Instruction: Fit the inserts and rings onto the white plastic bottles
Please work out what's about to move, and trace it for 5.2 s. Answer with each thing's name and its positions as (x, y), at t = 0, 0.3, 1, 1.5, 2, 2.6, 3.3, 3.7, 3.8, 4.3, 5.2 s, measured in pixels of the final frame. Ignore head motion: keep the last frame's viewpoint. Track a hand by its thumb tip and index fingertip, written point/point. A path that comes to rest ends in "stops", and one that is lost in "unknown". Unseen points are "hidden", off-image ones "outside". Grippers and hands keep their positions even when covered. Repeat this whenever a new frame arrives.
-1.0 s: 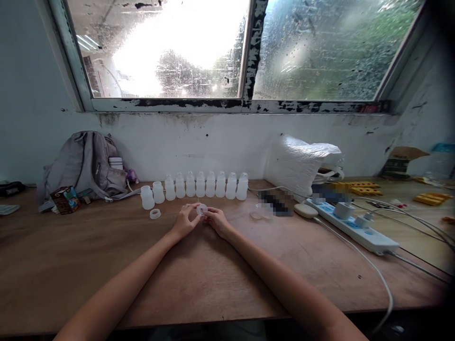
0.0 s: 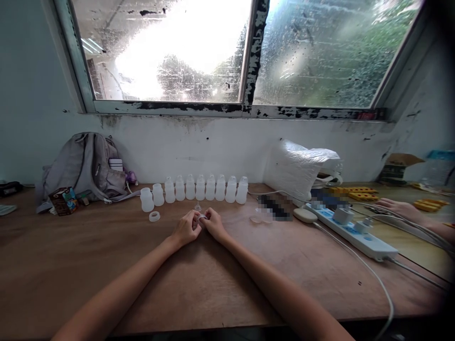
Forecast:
white screw ring: (201, 219) (201, 218) (195, 216) (195, 216) (197, 217) (197, 218) (206, 212) (212, 207) (210, 212) stops
clear silicone nipple: (202, 219) (202, 218) (198, 216) (198, 217) (202, 217) (203, 218) (211, 213) (216, 206) (215, 210) (213, 213) (215, 214)
white plastic bottle: (159, 195) (159, 195) (159, 195) (159, 195) (159, 195) (162, 195) (196, 211) (197, 215) (197, 217) stops
left hand: (198, 226)/(201, 218) (200, 224)/(201, 219) (195, 215)/(195, 212) (197, 212)/(199, 212) (189, 203)/(191, 200) (162, 187)/(161, 189) (202, 215)/(192, 201) (197, 223)/(193, 210) (197, 224)/(195, 213) stops
right hand: (203, 219)/(206, 218) (203, 219)/(206, 219) (204, 212)/(205, 207) (199, 216)/(200, 219) (204, 215)/(207, 218) (204, 217)/(207, 218) (213, 210)/(215, 211) (220, 206)/(219, 206) (219, 208)/(218, 207) (216, 210)/(216, 211) (218, 212)/(222, 217)

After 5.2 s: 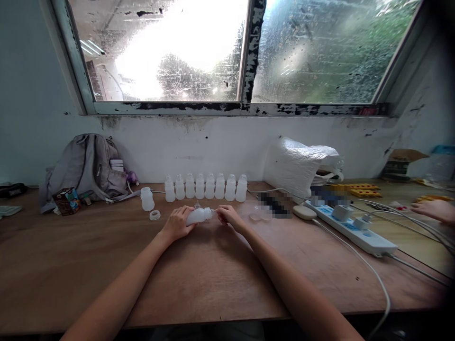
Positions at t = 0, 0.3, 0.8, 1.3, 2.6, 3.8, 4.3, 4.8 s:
white screw ring: (208, 213) (208, 214) (209, 215) (211, 209) (207, 210) (210, 210) (217, 221) (217, 225)
clear silicone nipple: (213, 212) (213, 213) (214, 213) (214, 205) (213, 207) (216, 207) (223, 220) (223, 225)
white plastic bottle: (196, 217) (197, 217) (197, 219) (204, 219) (197, 214) (200, 215) (205, 223) (205, 227)
clear plastic cap: (255, 215) (255, 215) (255, 215) (255, 215) (248, 212) (217, 207) (224, 220) (224, 225)
left hand: (195, 223)/(196, 211) (196, 224)/(197, 211) (199, 226)/(199, 212) (208, 219)/(210, 219) (199, 221)/(196, 208) (200, 222)/(197, 209) (205, 231)/(205, 216) (205, 235)/(205, 220)
right hand: (216, 210)/(221, 215) (216, 207)/(218, 215) (215, 207)/(221, 216) (214, 202)/(207, 205) (242, 209)/(247, 207) (219, 203)/(218, 206) (223, 196)/(213, 213) (220, 201)/(214, 218)

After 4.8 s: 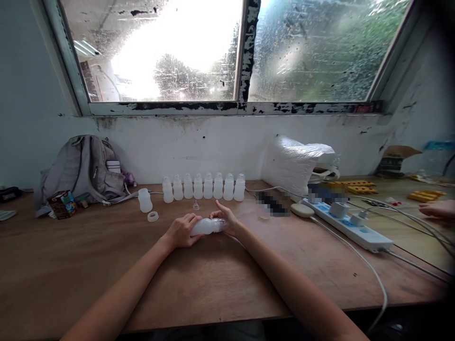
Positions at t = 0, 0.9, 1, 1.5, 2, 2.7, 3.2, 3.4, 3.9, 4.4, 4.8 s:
white screw ring: (215, 225) (216, 225) (215, 225) (211, 207) (204, 206) (176, 190) (158, 187) stops
clear silicone nipple: (221, 224) (221, 225) (221, 224) (214, 204) (203, 200) (176, 184) hidden hidden hidden (154, 183) (154, 183)
white plastic bottle: (203, 227) (205, 226) (205, 227) (204, 214) (204, 218) (177, 202) (158, 197) stops
clear plastic cap: (222, 224) (222, 225) (221, 224) (214, 204) (203, 200) (175, 184) (157, 183) stops
white screw ring: (153, 217) (153, 217) (153, 217) (153, 217) (153, 217) (153, 217) (153, 217) (153, 217) (153, 217) (167, 217) (179, 216)
left hand: (203, 235)/(203, 220) (207, 238)/(207, 219) (207, 237)/(207, 218) (199, 220)/(199, 211) (208, 228)/(202, 210) (179, 190)/(174, 184) (162, 186)/(155, 181) (160, 184)/(151, 181) (160, 183)/(151, 173) (162, 218)/(161, 211) (178, 215)/(178, 209)
right hand: (218, 200)/(212, 218) (216, 202)/(213, 217) (216, 202)/(213, 218) (219, 202)/(214, 206) (215, 207)/(210, 207) (212, 213)/(211, 213) (211, 214)/(210, 214) (211, 214)/(210, 215) (211, 215)/(210, 216) (202, 210)/(200, 208) (192, 207)/(193, 205)

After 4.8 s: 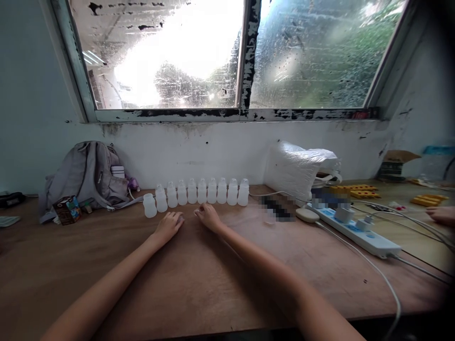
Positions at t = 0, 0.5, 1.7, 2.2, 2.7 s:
white screw ring: (186, 222) (202, 221) (201, 226) (204, 227) (208, 229)
clear silicone nipple: (200, 209) (207, 223) (203, 227) (205, 227) (209, 228)
left hand: (184, 220)/(184, 214) (207, 220)/(205, 214) (201, 224)/(202, 223) (201, 220)/(203, 219) (203, 235)/(207, 226)
right hand: (198, 212)/(199, 210) (207, 230)/(205, 219) (207, 230)/(203, 221) (207, 224)/(209, 229) (208, 227)/(211, 231)

